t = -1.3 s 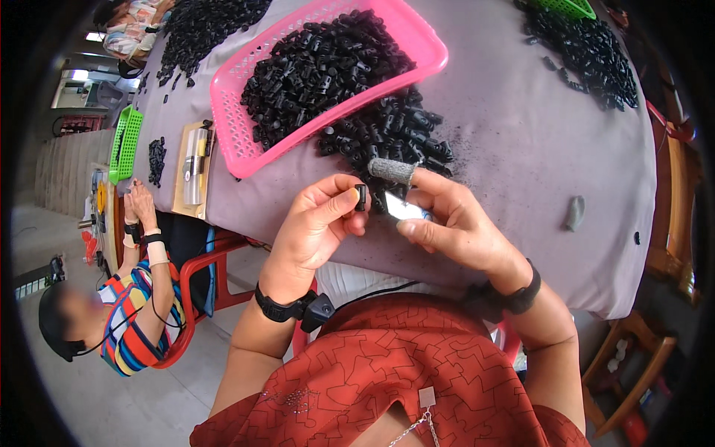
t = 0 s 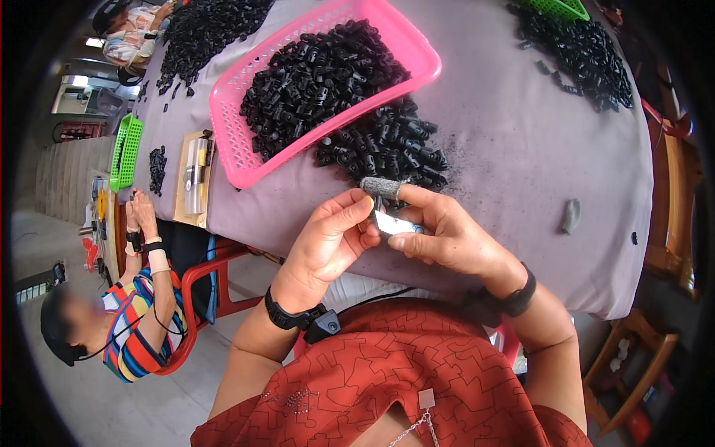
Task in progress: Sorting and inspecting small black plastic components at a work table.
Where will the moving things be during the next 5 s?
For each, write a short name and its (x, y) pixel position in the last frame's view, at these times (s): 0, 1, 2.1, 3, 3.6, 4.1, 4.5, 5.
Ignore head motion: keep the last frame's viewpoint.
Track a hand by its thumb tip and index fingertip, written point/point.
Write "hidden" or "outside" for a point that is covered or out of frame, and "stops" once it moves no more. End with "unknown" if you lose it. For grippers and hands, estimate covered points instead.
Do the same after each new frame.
small metal blade: (395, 225) (407, 200) (416, 196) (398, 220) (397, 221) (393, 231) (401, 213) (414, 192)
small black plastic component: (377, 206) (348, 192) hidden hidden hidden hidden hidden hidden
left hand: (361, 197)/(372, 198) (326, 181)/(339, 174) (378, 218)/(379, 201) (353, 203)/(363, 183) (365, 210)/(371, 184) (367, 208)/(371, 183) (368, 212)/(375, 186) (347, 205)/(364, 192)
right hand: (394, 240)/(375, 200) (401, 214)/(388, 201) (406, 212)/(402, 202) (396, 237)/(386, 200) (394, 236)/(378, 207) (393, 245)/(377, 206) (398, 226)/(380, 208) (408, 203)/(405, 200)

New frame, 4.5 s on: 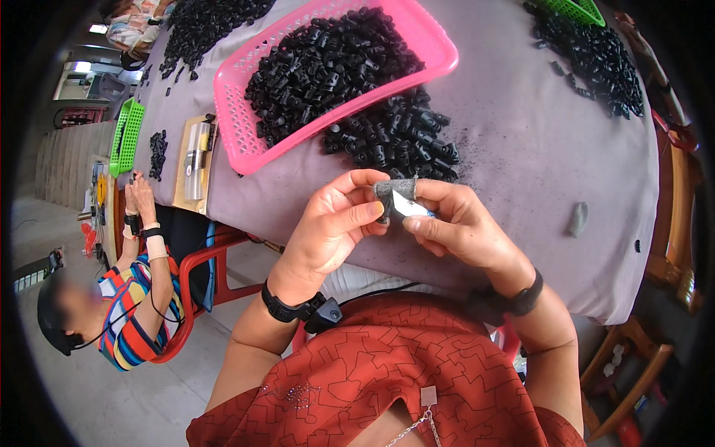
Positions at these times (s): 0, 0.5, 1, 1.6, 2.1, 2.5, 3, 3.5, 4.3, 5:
small metal blade: (410, 207) (425, 186) (419, 193) (405, 225) (403, 228) (403, 228) (407, 220) (403, 228) (404, 224) (475, 159)
small black plastic component: (383, 208) (367, 206) (366, 201) (373, 202) (382, 207) (382, 207) (382, 210) (384, 209) (384, 206) hidden
left hand: (376, 204)/(384, 177) (355, 195)/(372, 183) (353, 200)/(373, 178) (359, 197)/(370, 172) (371, 202)/(383, 176) (372, 203)/(383, 179) (373, 204)/(387, 179) (371, 207)/(390, 181) (372, 203)/(391, 179) (341, 183)/(341, 148)
right hand: (408, 220)/(389, 200) (418, 196)/(415, 193) (413, 206)/(405, 200) (404, 240)/(384, 191) (402, 244)/(383, 211) (401, 244)/(379, 205) (405, 232)/(386, 211) (403, 244)/(381, 207) (402, 238)/(382, 211) (461, 163)/(446, 138)

